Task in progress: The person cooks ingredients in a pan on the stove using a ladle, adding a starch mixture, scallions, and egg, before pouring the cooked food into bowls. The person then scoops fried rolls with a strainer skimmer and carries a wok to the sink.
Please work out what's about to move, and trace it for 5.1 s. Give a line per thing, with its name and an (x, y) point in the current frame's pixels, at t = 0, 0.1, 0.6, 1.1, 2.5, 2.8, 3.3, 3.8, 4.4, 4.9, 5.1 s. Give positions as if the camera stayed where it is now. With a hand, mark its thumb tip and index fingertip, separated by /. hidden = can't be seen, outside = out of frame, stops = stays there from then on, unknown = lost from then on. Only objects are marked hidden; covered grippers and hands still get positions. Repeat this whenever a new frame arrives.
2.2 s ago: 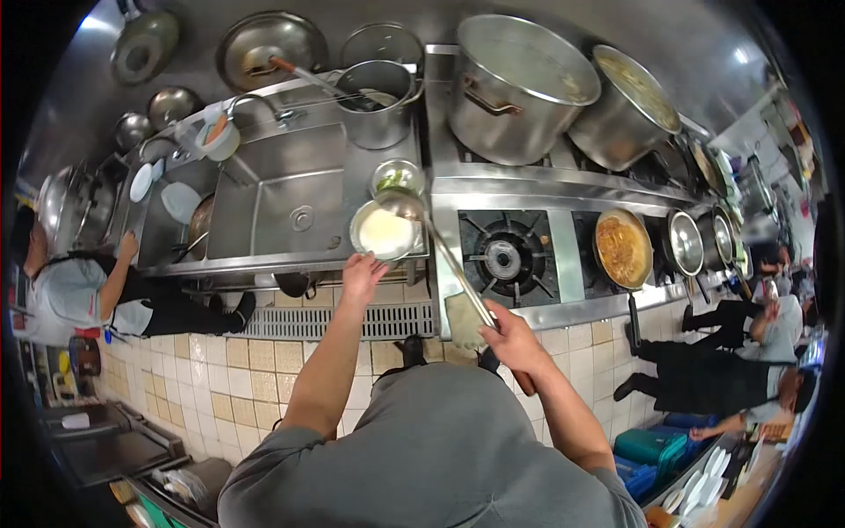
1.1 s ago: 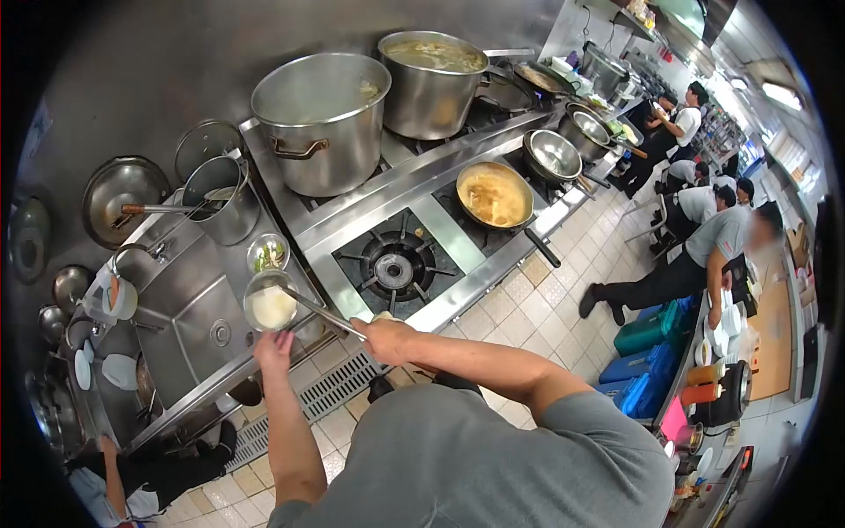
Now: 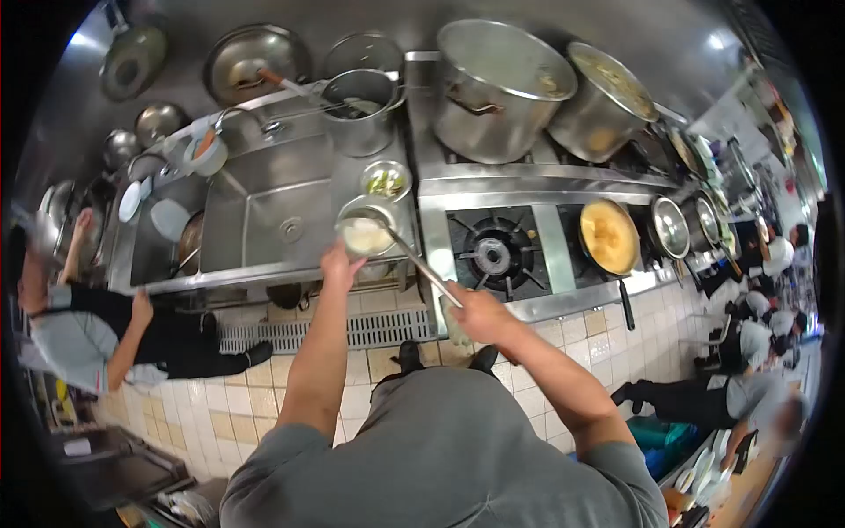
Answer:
long steel ladle with wooden handle: (421, 265) (415, 269) (431, 269) (438, 272) (664, 277) (661, 288) (683, 278) (658, 271) (670, 288) (674, 273) (657, 272)
steel bowl of white starch mixture: (366, 230) (365, 230) (368, 228) (372, 229) (628, 220) (636, 215) (644, 212) stops
pale yellow cloth: (458, 327) (458, 304) (456, 307) (456, 315) (528, 306) (528, 306) (528, 306) hidden hidden hidden hidden
left hand: (347, 240)/(346, 236) (361, 249)/(362, 242) (354, 241)/(356, 235) (354, 245)/(356, 248) (616, 225)/(616, 229) (625, 219)/(626, 224) (633, 214)/(635, 220) stops
right hand: (454, 307)/(448, 278) (456, 316)/(452, 285) (462, 313)/(458, 280) (461, 312)/(455, 308) (665, 304)/(663, 295) (666, 301)/(663, 303) (685, 304)/(678, 297) (661, 293)/(660, 281) (674, 310)/(668, 308) (676, 299)/(674, 285) (660, 295)/(656, 289)

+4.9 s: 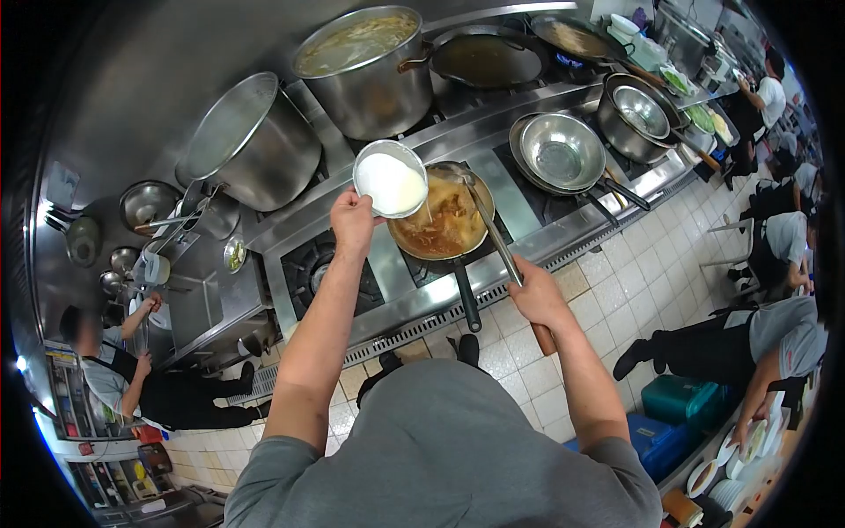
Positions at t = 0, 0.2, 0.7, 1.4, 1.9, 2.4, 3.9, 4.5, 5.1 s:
long steel ladle with wooden handle: (496, 239) (480, 244) (489, 267) (480, 253) (494, 269) (493, 250) (472, 260) (427, 281) (471, 258)
steel bowl of white starch mixture: (391, 180) (390, 178) (391, 176) (391, 173) (392, 174) (398, 174) (355, 198) (259, 299) (311, 253)
left hand: (368, 193)/(367, 200) (368, 191)/(367, 198) (369, 189)/(368, 196) (369, 188)/(366, 198) (374, 188)/(369, 199) (375, 187)/(373, 196) (333, 225)/(337, 218) (235, 324)/(237, 322) (282, 279)/(281, 282)
right hand: (511, 279)/(508, 256) (494, 277)/(492, 268) (507, 299)/(503, 301) (491, 284)/(485, 279) (510, 306)/(506, 305) (505, 286)/(501, 269) (480, 299)/(474, 293) (437, 320)/(437, 315) (476, 289)/(472, 272)

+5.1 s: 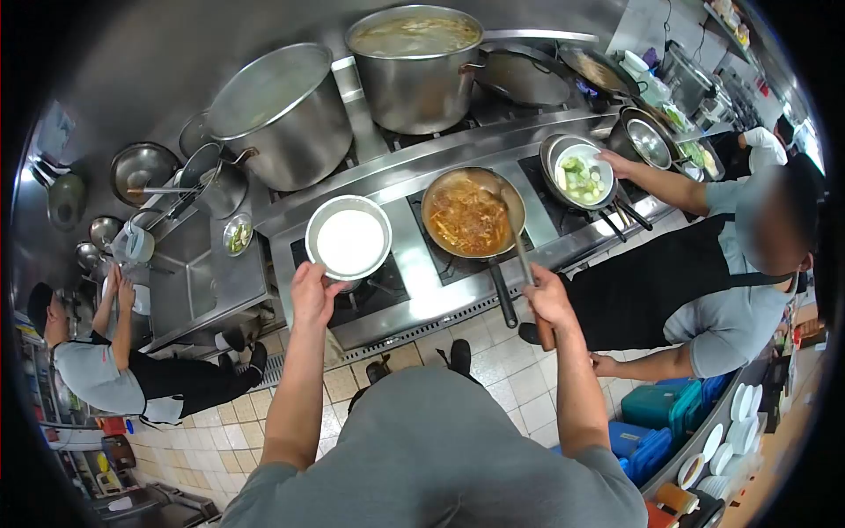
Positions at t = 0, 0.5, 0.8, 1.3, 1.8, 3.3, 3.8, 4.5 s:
long steel ladle with wooden handle: (522, 256) (529, 262) (559, 253) (530, 254) (487, 278) (394, 250) stops
steel bowl of white starch mixture: (349, 238) (434, 176) (449, 164) (449, 157) (343, 219) (241, 291) (240, 288) (177, 271)
left hand: (325, 261)/(324, 263) (425, 186)/(422, 193) (439, 166)/(435, 177) (444, 164)/(445, 166) (317, 245)/(320, 239) (169, 212)/(169, 204) (196, 287)/(204, 292) (158, 284)/(160, 284)
right hand: (525, 285)/(520, 269) (546, 296)/(540, 295) (570, 299)/(559, 286) (538, 290)/(533, 285) (508, 297)/(502, 297) (391, 265)/(389, 268) (388, 269)/(385, 271) (385, 263)/(384, 269)

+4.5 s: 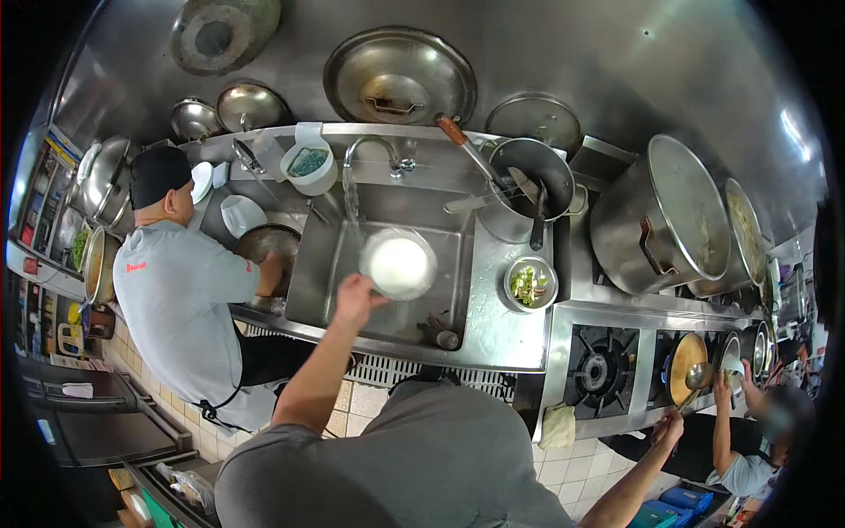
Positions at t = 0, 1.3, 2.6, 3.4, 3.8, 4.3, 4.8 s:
long steel ladle with wooden handle: (683, 405) (681, 421) (680, 401) (684, 425) (694, 450) (659, 457) (674, 457)
steel bowl of white starch mixture: (399, 264) (477, 313) (516, 344) (514, 337) (575, 373) (646, 380) (652, 381)
left hand: (372, 276)/(374, 276) (462, 333)/(464, 325) (412, 184)/(405, 170) (509, 357)/(508, 351) (570, 403)/(569, 393) (642, 397)/(644, 396) (652, 391)/(651, 394)
right hand: (673, 406)/(672, 411) (675, 429)/(673, 428) (675, 411)/(676, 411) (662, 452)/(668, 439) (674, 474)/(680, 461) (647, 495)/(657, 478) (660, 496)/(670, 479)

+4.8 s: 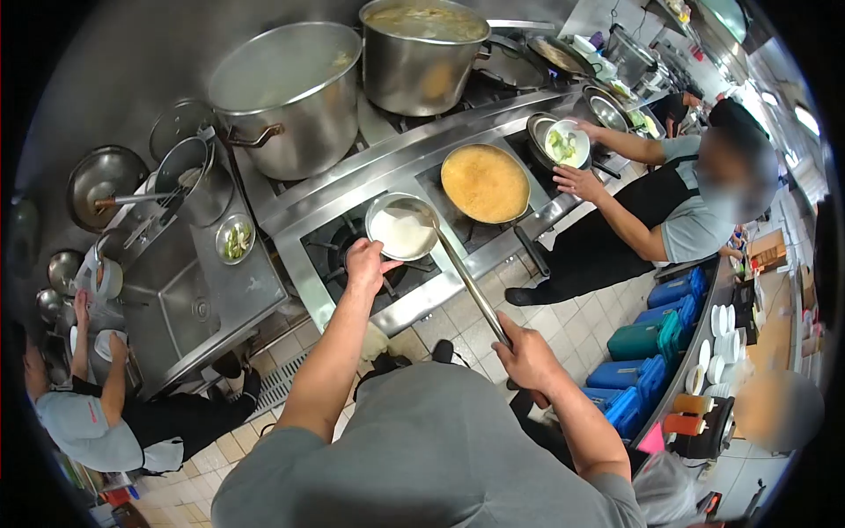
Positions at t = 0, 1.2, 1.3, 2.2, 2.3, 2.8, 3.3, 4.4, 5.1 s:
long steel ladle with wooden handle: (473, 286) (562, 234) (553, 229) (533, 245) (537, 242) (568, 218) (545, 213) (554, 201) (584, 208)
steel bowl of white starch mixture: (403, 227) (444, 208) (441, 209) (416, 223) (419, 221) (433, 210) (427, 228) (463, 165) (479, 154)
left hand: (384, 237)/(382, 241) (446, 226)/(444, 225) (442, 225)/(443, 227) (416, 238)/(417, 241) (418, 237)/(419, 240) (434, 229)/(433, 229) (431, 247)/(429, 247) (466, 175)/(466, 177) (483, 159)/(484, 162)
right hand: (498, 345)/(502, 315) (591, 266)/(573, 251) (590, 263)/(573, 246) (568, 261)/(550, 259) (574, 255)/(556, 256) (593, 242)/(581, 241) (554, 245)/(548, 241) (567, 223)/(562, 206) (599, 231)/(591, 231)

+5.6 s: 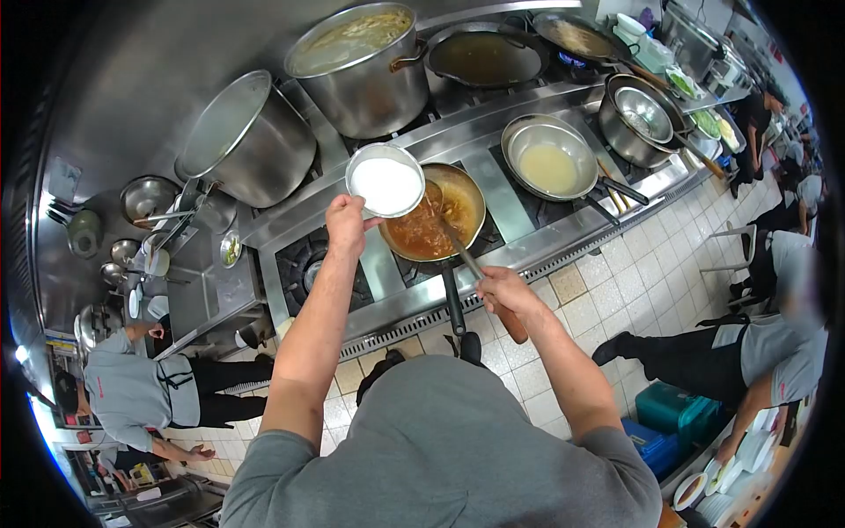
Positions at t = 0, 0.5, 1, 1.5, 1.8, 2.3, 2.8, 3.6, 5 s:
long steel ladle with wooden handle: (462, 252) (492, 268) (476, 248) (486, 269) (492, 241) (465, 276) (494, 250) (481, 271) (434, 269)
steel bowl of white starch mixture: (385, 181) (381, 186) (369, 187) (348, 225) (358, 215) (386, 190) (383, 183) (343, 227) (281, 329)
left hand: (363, 194)/(359, 201) (359, 197)/(354, 205) (350, 207)/(350, 203) (330, 249)/(332, 242) (338, 237)/(337, 236) (362, 203)/(358, 209) (362, 197)/(358, 201) (326, 254)/(331, 244) (274, 356)/(277, 346)
right hand: (479, 282)/(476, 281) (508, 307)/(500, 295) (488, 281)/(487, 265) (504, 306)/(495, 296) (514, 280)/(508, 257) (485, 298)/(479, 296) (510, 295)/(507, 268) (500, 313)/(493, 306) (450, 298)/(450, 294)

